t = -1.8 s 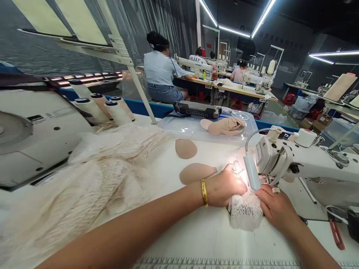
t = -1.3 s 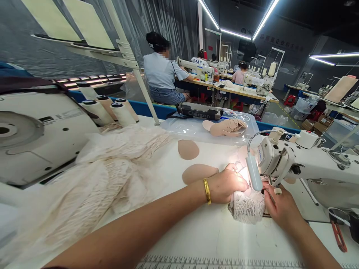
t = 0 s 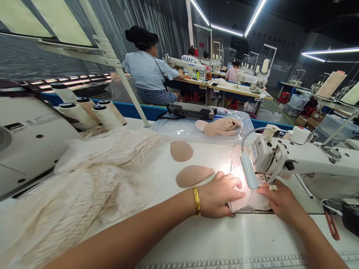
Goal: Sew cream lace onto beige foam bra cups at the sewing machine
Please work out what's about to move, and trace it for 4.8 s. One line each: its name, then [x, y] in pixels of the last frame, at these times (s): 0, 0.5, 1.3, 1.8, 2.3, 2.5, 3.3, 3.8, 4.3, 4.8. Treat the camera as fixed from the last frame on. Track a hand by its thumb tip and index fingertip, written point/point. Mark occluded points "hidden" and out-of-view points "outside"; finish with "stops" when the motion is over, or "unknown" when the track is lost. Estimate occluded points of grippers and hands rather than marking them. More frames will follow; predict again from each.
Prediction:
lace-covered beige bra cup: [248, 194] [247, 192] [245, 183] [245, 182] [245, 182] [245, 183] [241, 183] [239, 173] [237, 167] [237, 166]
left hand: [232, 213]/[237, 203] [231, 195]/[237, 200] [230, 189]/[233, 194] [232, 189]/[236, 194] [232, 189]/[237, 195] [231, 189]/[239, 195] [241, 205]/[234, 205] [242, 194]/[237, 194] [241, 144]/[238, 140] [236, 139]/[234, 135]
right hand: [270, 193]/[256, 193] [257, 191]/[250, 191] [255, 194]/[249, 188] [261, 188]/[259, 187] [261, 188]/[259, 186] [261, 189]/[259, 187] [257, 202]/[252, 208] [255, 195]/[249, 193] [255, 193]/[249, 190] [255, 192]/[250, 190]

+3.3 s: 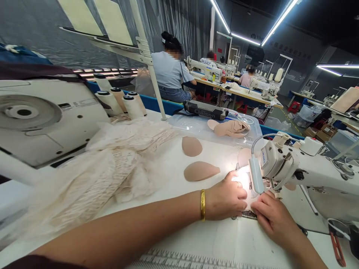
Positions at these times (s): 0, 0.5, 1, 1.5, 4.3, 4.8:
lace-covered beige bra cup: [245, 187] [244, 176] [241, 170] [242, 169] hidden hidden
cream lace piece: hidden hidden hidden hidden [100, 177] outside
left hand: [242, 208]/[236, 208] [244, 198]/[239, 197] [249, 148]/[246, 144] [244, 142]/[242, 138] [106, 127]/[118, 133] outside
right hand: [260, 209]/[253, 213] [258, 201]/[251, 198] [258, 199]/[252, 195] [258, 198]/[252, 195] unknown

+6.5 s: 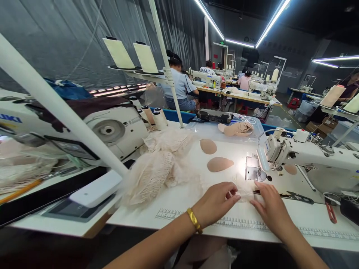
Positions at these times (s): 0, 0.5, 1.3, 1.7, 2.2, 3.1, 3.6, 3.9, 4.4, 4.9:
cream lace piece: [238, 202] [238, 210] [233, 198] [236, 196] [241, 201] [254, 215] [226, 168] [230, 168] stops
beige foam bra cup: hidden hidden hidden [205, 147] [243, 180] [250, 212] [240, 180] [247, 176] [249, 179] [250, 180]
left hand: [239, 195]/[235, 198] [243, 209]/[232, 215] [224, 161]/[223, 158] [218, 147]/[215, 143] [237, 171]/[234, 169] [249, 225]/[253, 210] [235, 193]/[236, 189] [244, 182]/[242, 187] [250, 184]/[247, 188] [251, 185]/[250, 189]
right hand: [257, 195]/[255, 186] [247, 207]/[244, 188] [249, 179]/[251, 188] [250, 176]/[251, 185] unknown

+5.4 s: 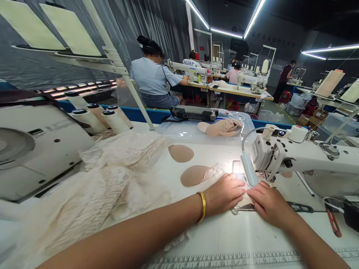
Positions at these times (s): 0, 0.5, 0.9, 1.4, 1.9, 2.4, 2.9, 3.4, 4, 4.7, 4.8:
cream lace piece: [222, 176] [224, 173] [223, 172] [223, 169] [226, 214] [233, 229] [238, 226] [238, 222] [241, 220] [247, 220] [247, 219]
beige foam bra cup: [241, 185] [241, 181] [240, 179] [233, 173] [229, 216] [237, 232] [243, 229] [241, 226] [243, 195] [246, 198] [246, 197]
left hand: [243, 196]/[239, 198] [244, 190]/[242, 193] [244, 189]/[244, 191] [237, 181]/[241, 181] unknown
right hand: [255, 198]/[248, 198] [256, 193]/[250, 195] [257, 193]/[252, 196] [254, 193]/[248, 194] [233, 229]/[240, 198] [248, 239]/[257, 205] [248, 237]/[259, 204] [247, 241]/[259, 201] [254, 193]/[249, 199] [261, 194]/[250, 194] [261, 193]/[250, 193]

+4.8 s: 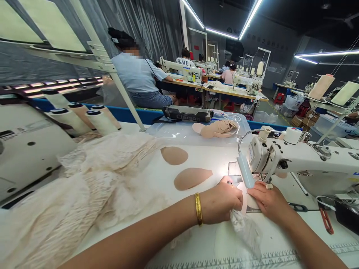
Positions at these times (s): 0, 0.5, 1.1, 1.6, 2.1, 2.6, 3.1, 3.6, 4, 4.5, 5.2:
cream lace piece: [243, 221] [244, 220] [244, 202] [244, 198] [245, 188] [242, 189] [244, 193] [245, 191] stops
beige foam bra cup: [242, 200] [242, 198] [241, 190] [241, 187] [242, 184] [242, 187] [246, 195] [245, 192] stops
left hand: [234, 213]/[231, 219] [233, 212]/[230, 218] [229, 196]/[230, 201] [230, 190]/[229, 200] [240, 190]/[239, 201] [238, 205]/[237, 197] [232, 208]/[231, 209] [228, 196]/[235, 198] [229, 192]/[232, 198] stops
right hand: [257, 195]/[246, 195] [258, 194]/[247, 195] [257, 198]/[246, 199] [255, 201]/[248, 206] [260, 187]/[253, 185] [252, 202]/[246, 189] [262, 192]/[250, 188] [259, 193]/[247, 189] [260, 192]/[247, 182] [261, 187]/[254, 186] [261, 186]/[255, 187]

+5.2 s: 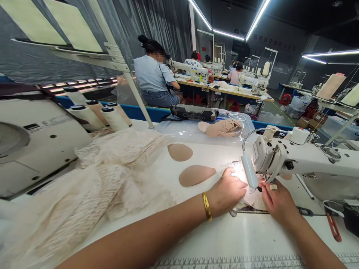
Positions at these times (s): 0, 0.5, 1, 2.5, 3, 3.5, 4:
cream lace piece: [250, 191] [244, 183] [241, 169] stops
beige foam bra cup: [250, 192] [245, 184] [241, 168] stops
cream lace piece: hidden hidden hidden [212, 230] [213, 216] [216, 231] [225, 212]
beige foam bra cup: hidden hidden hidden [192, 181] [201, 180] [203, 219] [222, 206]
left hand: [233, 191]/[236, 197] [238, 198]/[236, 205] [237, 184]/[236, 187] [217, 220]/[212, 214] [196, 180]/[195, 185] [210, 211]/[211, 208] [216, 200]/[215, 197]
right hand: [264, 187]/[258, 188] [260, 199]/[251, 200] [258, 193]/[251, 193] [232, 205]/[233, 215] [235, 197]/[235, 208] [228, 208]/[229, 208] [246, 209]/[235, 211]

